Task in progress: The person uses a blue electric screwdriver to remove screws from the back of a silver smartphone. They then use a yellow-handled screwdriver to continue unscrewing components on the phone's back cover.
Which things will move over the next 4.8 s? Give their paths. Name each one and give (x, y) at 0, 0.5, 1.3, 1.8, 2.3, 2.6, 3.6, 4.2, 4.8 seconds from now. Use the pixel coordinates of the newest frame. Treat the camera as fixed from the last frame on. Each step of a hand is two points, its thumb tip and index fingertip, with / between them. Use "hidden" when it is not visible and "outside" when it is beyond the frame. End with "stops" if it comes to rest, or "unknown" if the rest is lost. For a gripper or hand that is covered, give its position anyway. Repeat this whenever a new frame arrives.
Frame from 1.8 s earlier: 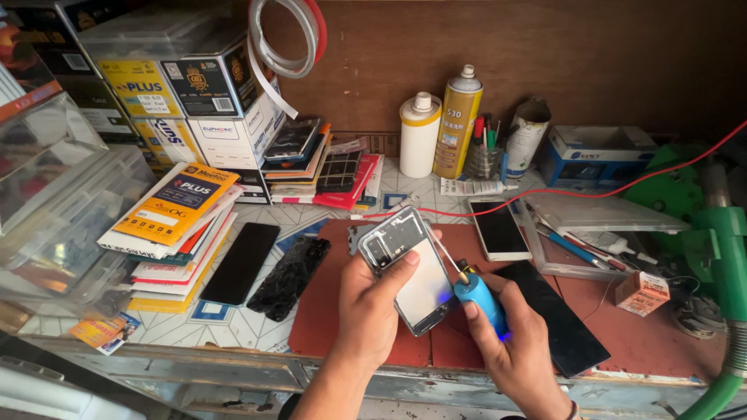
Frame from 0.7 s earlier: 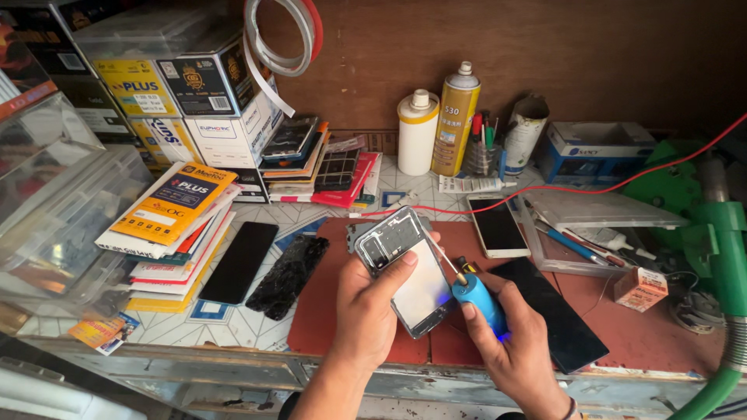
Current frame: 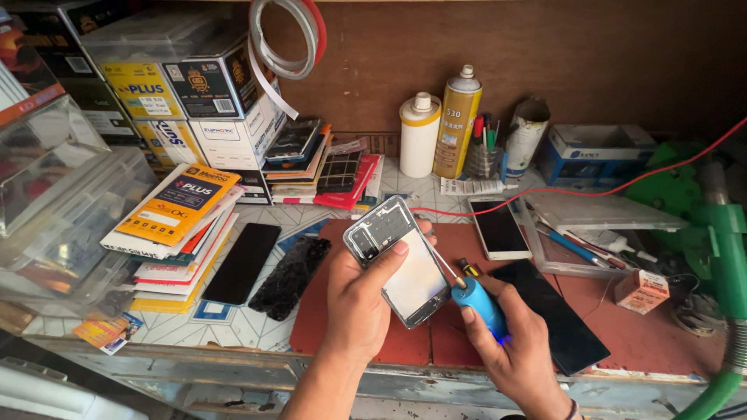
silver smartphone frame: (398, 261) (403, 271) (409, 280) (412, 284) (407, 284) (411, 293) (376, 230) (369, 243) (364, 247)
blue electric screwdriver: (479, 308) (480, 307) (480, 307) (481, 307) (481, 306) (482, 304) (495, 300) (490, 303) (490, 305)
left hand: (402, 246)/(410, 217) (408, 254)/(418, 228) (415, 266)/(426, 241) (417, 269)/(428, 247) (413, 268)/(423, 244) (417, 275)/(416, 243) (358, 261)/(353, 234) (350, 271)/(342, 247) (340, 277)/(332, 250)
right hand: (466, 310)/(477, 284) (467, 309)/(478, 284) (467, 309)/(478, 284) (468, 310)/(477, 285) (469, 307)/(480, 283) (472, 306)/(484, 281) (483, 299)/(498, 277) (477, 304)/(491, 278) (479, 307)/(493, 279)

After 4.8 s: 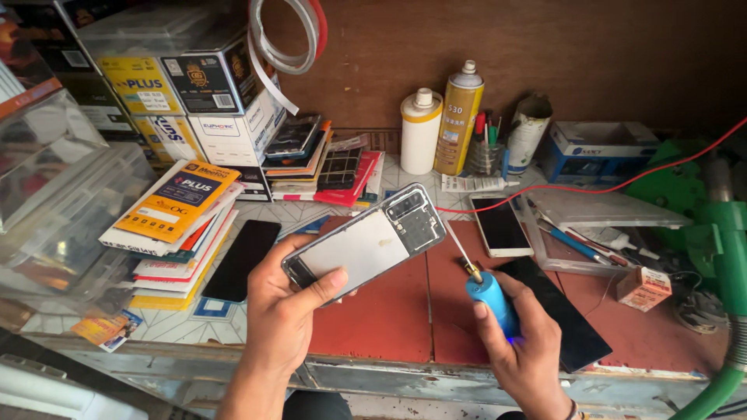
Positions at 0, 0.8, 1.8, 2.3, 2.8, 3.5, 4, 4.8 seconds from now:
silver smartphone frame: (365, 244) (372, 250) (390, 262) (383, 262) (367, 258) (331, 242) (349, 248) (334, 222)
blue electric screwdriver: (491, 302) (492, 302) (495, 301) (494, 300) (490, 301) (482, 311) stops
left hand: (341, 274)/(332, 247) (351, 278)/(343, 253) (367, 288)/(360, 265) (358, 284)/(352, 263) (330, 268)/(332, 251) (299, 228)/(303, 203) (348, 239)/(361, 215) (388, 248)/(372, 200)
right hand: (480, 304)/(494, 276) (479, 304)/(494, 276) (482, 300)/(496, 274) (481, 300)/(495, 274) (476, 302)/(491, 274) (466, 314)/(478, 285) stops

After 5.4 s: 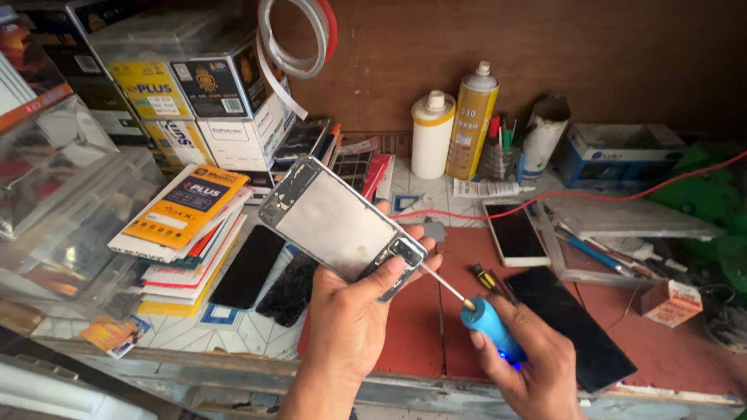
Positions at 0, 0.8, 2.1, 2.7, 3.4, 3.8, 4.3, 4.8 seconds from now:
silver smartphone frame: (342, 228) (346, 229) (353, 234) (363, 238) (379, 246) (374, 245) (377, 247) (370, 243)
left hand: (398, 259)/(386, 208) (400, 265)/(389, 211) (409, 269)/(398, 217) (418, 277)/(408, 220) (430, 285)/(422, 231) (424, 281)/(418, 229) (427, 287)/(420, 233) (422, 281)/(413, 230)

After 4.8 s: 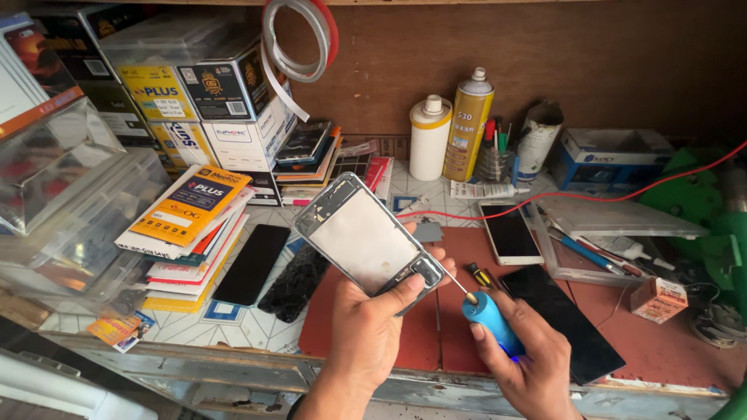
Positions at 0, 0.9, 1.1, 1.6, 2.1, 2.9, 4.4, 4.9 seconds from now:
silver smartphone frame: (369, 241) (376, 248) (376, 246) (378, 249) (377, 246) (373, 246) (389, 303) (389, 303)
blue electric screwdriver: (491, 322) (490, 324) (490, 324) (492, 322) (490, 326) (492, 325) (487, 318) (471, 321)
left hand: (419, 278)/(411, 229) (428, 283)/(420, 235) (426, 280)/(418, 233) (427, 284)/(419, 236) (425, 285)/(420, 234) (422, 283)/(414, 234) (408, 264)/(401, 245) (369, 278)/(385, 258)
right hand: (477, 325)/(490, 294) (475, 327)/(488, 295) (475, 326)/(489, 294) (476, 325)/(491, 291) (474, 328)/(488, 296) (475, 326)/(489, 293) (470, 325)/(480, 294) (451, 329)/(468, 297)

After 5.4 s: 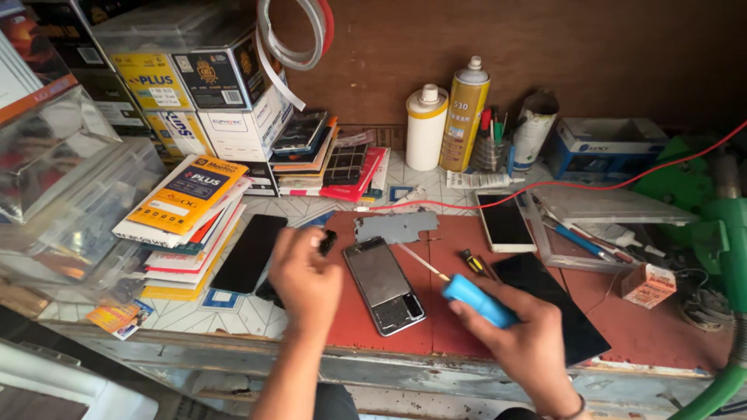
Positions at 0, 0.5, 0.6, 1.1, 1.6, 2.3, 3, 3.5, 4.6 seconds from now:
silver smartphone frame: (384, 286) (384, 286) (384, 286) (387, 293) (375, 284) (371, 253) (390, 260) (392, 239) (357, 241)
blue electric screwdriver: (479, 301) (480, 298) (481, 298) (481, 299) (482, 297) (493, 294) (490, 295) (489, 295) (482, 301)
left hand: (314, 258)/(322, 232) (424, 372)/(431, 377) (423, 367)/(437, 363) (371, 310)/(412, 281) (349, 273)/(370, 270) (375, 253)/(370, 201) (397, 244)/(393, 214) (396, 260)/(392, 251) (352, 243)/(372, 216)
right hand: (456, 304)/(471, 276) (461, 307)/(478, 282) (462, 305)/(478, 279) (460, 306)/(475, 279) (462, 303)/(478, 276) (476, 296)/(495, 273) (472, 298)/(489, 273) (468, 299)/(485, 269) (469, 303)/(481, 274)

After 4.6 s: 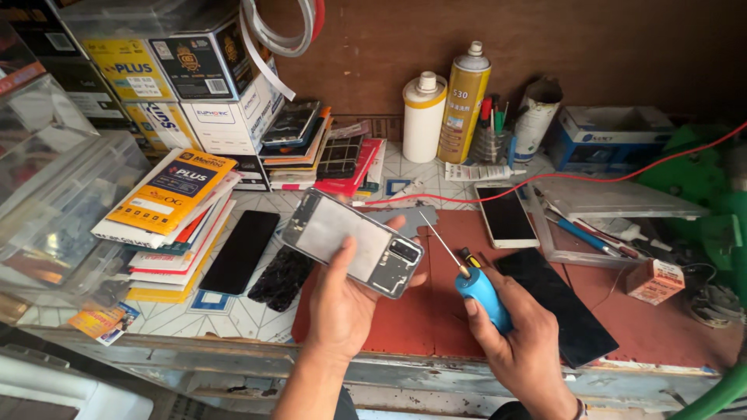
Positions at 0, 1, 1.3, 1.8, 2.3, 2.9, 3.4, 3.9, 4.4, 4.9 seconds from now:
left hand: (347, 241)/(367, 212) (393, 250)/(403, 210) (394, 249)/(400, 208) (399, 252)/(403, 211) (397, 247)/(401, 209) (396, 247)/(400, 209) (402, 251)/(405, 214) (412, 256)/(415, 221) (405, 253)/(409, 218) (398, 252)/(405, 218)
right hand: (470, 301)/(481, 271) (461, 314)/(473, 285) (461, 315)/(474, 286) (461, 314)/(476, 284) (461, 313)/(476, 284) (462, 314)/(474, 285) (464, 313)/(478, 284) (465, 312)/(479, 281) (463, 314)/(475, 282) (461, 319)/(471, 288)

